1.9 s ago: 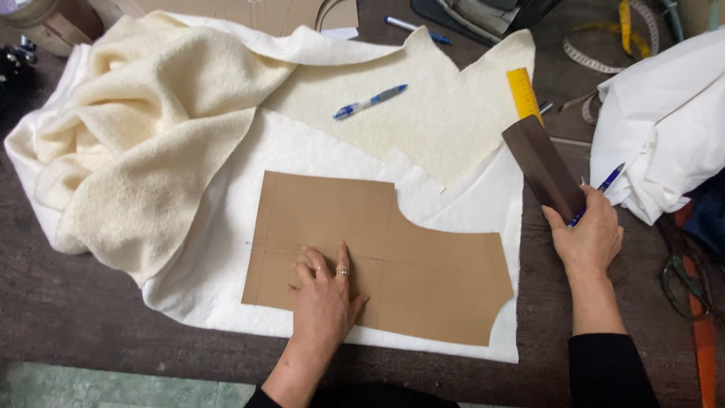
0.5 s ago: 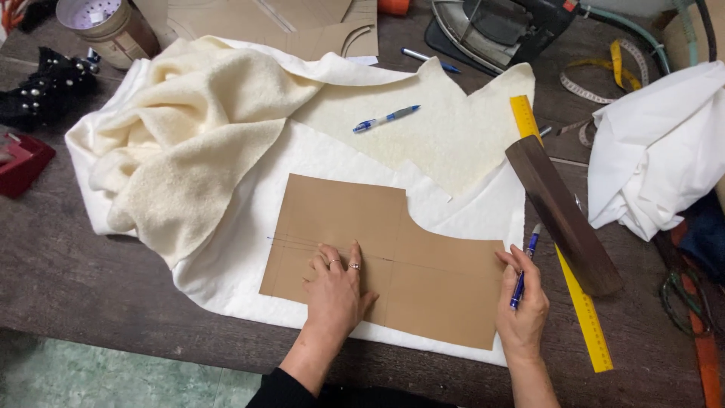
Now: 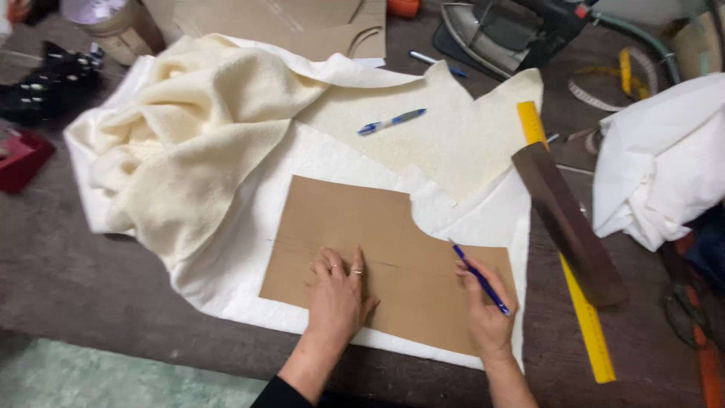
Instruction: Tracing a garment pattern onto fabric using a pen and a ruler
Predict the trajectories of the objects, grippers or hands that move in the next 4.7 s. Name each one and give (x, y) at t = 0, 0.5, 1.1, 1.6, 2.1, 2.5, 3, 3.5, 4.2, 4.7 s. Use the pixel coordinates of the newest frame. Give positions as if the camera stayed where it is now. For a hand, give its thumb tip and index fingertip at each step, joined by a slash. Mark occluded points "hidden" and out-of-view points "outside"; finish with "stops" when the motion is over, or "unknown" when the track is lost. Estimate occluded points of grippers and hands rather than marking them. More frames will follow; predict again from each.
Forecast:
brown cardboard pattern piece: (389, 266) (389, 266) (389, 266) (389, 266) (389, 266) (389, 266) (389, 266) (390, 269) (348, 89) (342, 72)
dark brown weight block: (569, 224) (569, 224) (569, 224) (569, 224) (569, 224) (569, 224) (559, 205) (634, 238) (634, 267) (634, 267)
yellow ruler: (566, 252) (566, 252) (566, 252) (566, 252) (566, 252) (566, 252) (566, 252) (566, 252) (568, 208) (572, 202)
dark blue pen: (480, 278) (448, 290) (451, 309) (493, 290) (558, 281) (564, 287) (596, 231) (664, 279) (598, 284) (604, 290)
left hand: (377, 298)/(355, 245) (379, 299)/(357, 246) (378, 297)/(355, 243) (380, 296)/(356, 243) (379, 297)/(358, 243) (377, 296)/(353, 244) (330, 281)/(326, 257) (297, 280)/(270, 248) (270, 145)/(262, 148) (303, 251)/(304, 239)
right hand: (469, 271)/(465, 257) (434, 289)/(432, 276) (426, 305)/(428, 300) (471, 281)/(469, 272) (548, 272)/(546, 261) (550, 272)/(549, 261) (559, 236)/(592, 214) (618, 274)/(663, 260) (576, 290)/(590, 268) (600, 291)/(600, 269)

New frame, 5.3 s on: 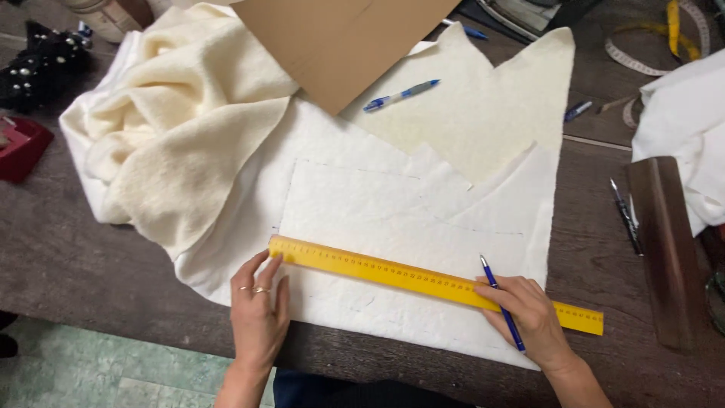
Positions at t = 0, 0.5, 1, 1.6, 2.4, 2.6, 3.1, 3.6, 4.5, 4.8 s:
yellow ruler: (436, 284) (413, 268) stops
dark blue pen: (502, 301) (475, 284) (571, 311) (577, 325) (573, 324) (572, 323) (571, 323) (572, 323) (581, 322) (506, 271)
left hand: (281, 278)/(275, 255) (294, 266)/(288, 243) (284, 254)/(266, 232) (284, 252)/(268, 235) (287, 253)/(271, 234) (284, 255)/(268, 238) (286, 255)/(267, 238) (287, 254)/(271, 240) (346, 310)/(344, 250) (347, 318)/(349, 254)
right hand: (480, 307)/(477, 286) (455, 289)/(453, 270) (549, 302)/(562, 283) (557, 311)/(577, 297) (554, 311)/(575, 297) (550, 310)/(571, 296) (551, 311)/(570, 296) (551, 310)/(571, 295) (563, 308)/(582, 294) (490, 259)/(493, 239)

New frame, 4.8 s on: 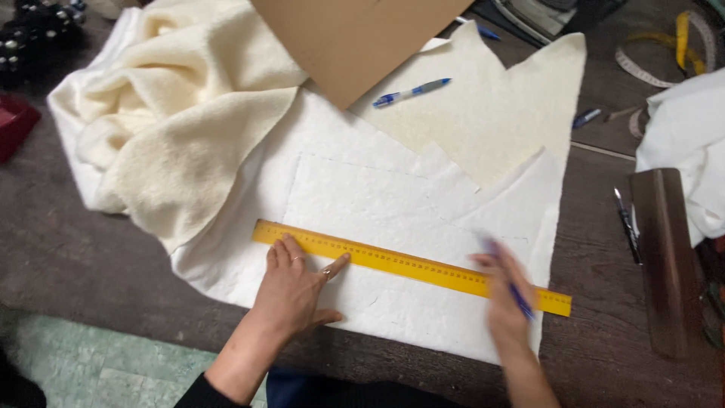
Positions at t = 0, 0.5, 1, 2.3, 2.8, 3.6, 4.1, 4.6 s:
dark blue pen: (509, 278) (305, 224) (315, 228) (458, 257) (316, 215) (337, 221) (402, 237) (471, 250)
left hand: (345, 319)/(349, 254) (348, 317)/(328, 266) (350, 316)/(333, 265) (368, 311)/(362, 257) (377, 323)/(363, 267) (381, 327)/(369, 270) (385, 327)/(375, 262) (385, 325)/(377, 261)
right hand: (493, 264)/(496, 244) (291, 229)/(285, 222) (303, 230)/(299, 226) (441, 259)/(440, 254) (308, 220)/(304, 214) (327, 225)/(324, 219) (392, 240)/(388, 235) (462, 252)/(459, 250)

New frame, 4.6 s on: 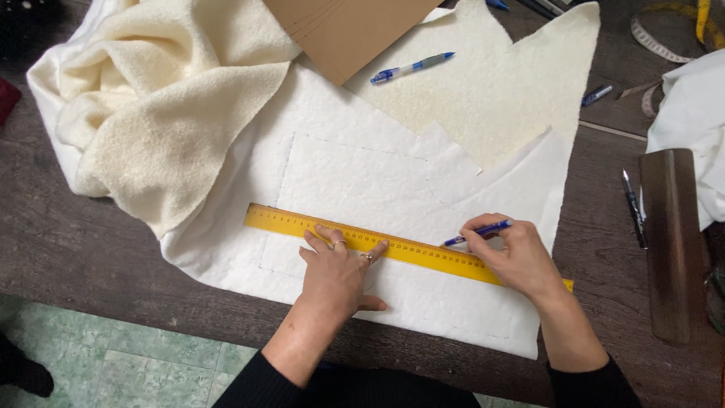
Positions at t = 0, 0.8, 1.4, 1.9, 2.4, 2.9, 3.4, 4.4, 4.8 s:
yellow ruler: (409, 252) (407, 250) (403, 252) (399, 252) (397, 253) (398, 255) (401, 257) (548, 355) (556, 367)
dark blue pen: (477, 232) (511, 240) (474, 238) (545, 251) (542, 255) (601, 271) (638, 289) (575, 375) (575, 379)
left hand: (387, 309)/(379, 244) (453, 324)/(456, 260) (453, 328)/(465, 260) (454, 332)/(462, 261) (481, 335)/(488, 268) (483, 335)/(496, 270) (398, 256)/(408, 238) (532, 286)/(540, 235) (526, 278)/(538, 242)
right hand: (467, 235)/(465, 233) (501, 242)/(500, 234) (468, 238)/(464, 238) (539, 251)/(533, 253) (539, 254)/(532, 256) (593, 268)/(589, 271) (617, 295)/(608, 277) (526, 382)/(554, 375) (533, 384)/(563, 376)

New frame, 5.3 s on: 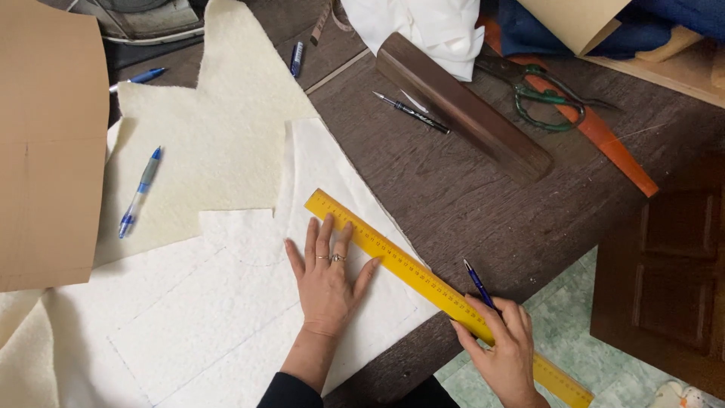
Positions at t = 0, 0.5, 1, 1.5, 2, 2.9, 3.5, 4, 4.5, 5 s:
yellow ruler: (449, 299) (446, 300) (445, 301) (431, 294) (434, 294) (429, 295) (420, 269) (407, 251) outside outside
dark blue pen: (481, 289) (479, 288) (458, 252) (367, 220) (366, 222) (425, 262) (488, 286) (467, 270) outside outside
left hand: (376, 260)/(348, 224) (380, 261)/(347, 221) (381, 259)/(347, 221) (389, 262)/(348, 228) (390, 265)/(347, 230) (389, 266)/(345, 232) (379, 255)/(352, 222) (341, 330)/(330, 301) outside outside
right hand: (457, 322)/(468, 296) (456, 324)/(467, 298) (449, 268)/(443, 244) (357, 220)/(347, 211) (358, 219)/(350, 215) (414, 259)/(407, 260) (473, 324)/(471, 284) (462, 307)/(451, 271) outside outside

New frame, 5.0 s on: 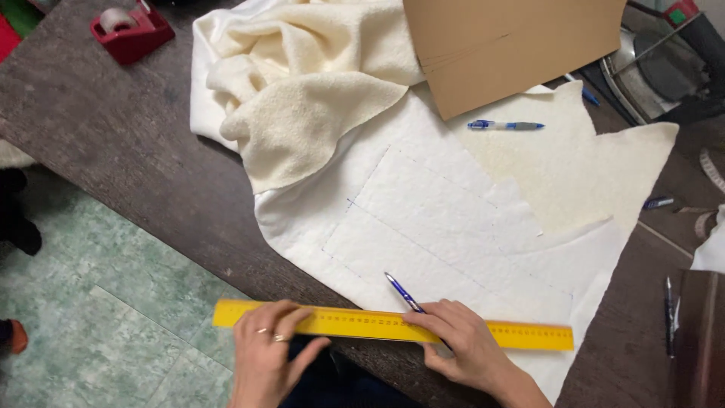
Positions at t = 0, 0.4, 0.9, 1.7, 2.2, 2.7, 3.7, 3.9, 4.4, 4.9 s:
yellow ruler: (393, 325) (347, 280) (341, 265) (345, 259) (343, 260) (342, 261) (343, 262) (342, 263) (343, 261) (351, 260)
dark blue pen: (408, 298) (448, 178) (439, 124) (436, 127) (436, 127) (434, 128) (433, 128) (433, 127) (432, 134) (356, 205)
left hand: (322, 335)/(302, 311) (338, 320)/(325, 284) (338, 302)/(317, 273) (340, 290)/(331, 268) (339, 289)/(330, 267) (337, 290)/(328, 268) (348, 287)/(335, 266) (382, 258)/(374, 254) (393, 236)/(388, 211) (407, 229)/(401, 210)
right hand: (426, 339)/(407, 315) (433, 210)/(430, 193) (416, 157)/(414, 138) (413, 161)/(413, 141) (412, 161)/(413, 140) (410, 163)/(412, 142) (410, 163)/(411, 143) (407, 163)/(411, 144) (409, 163)/(408, 140) (354, 188)/(338, 196)

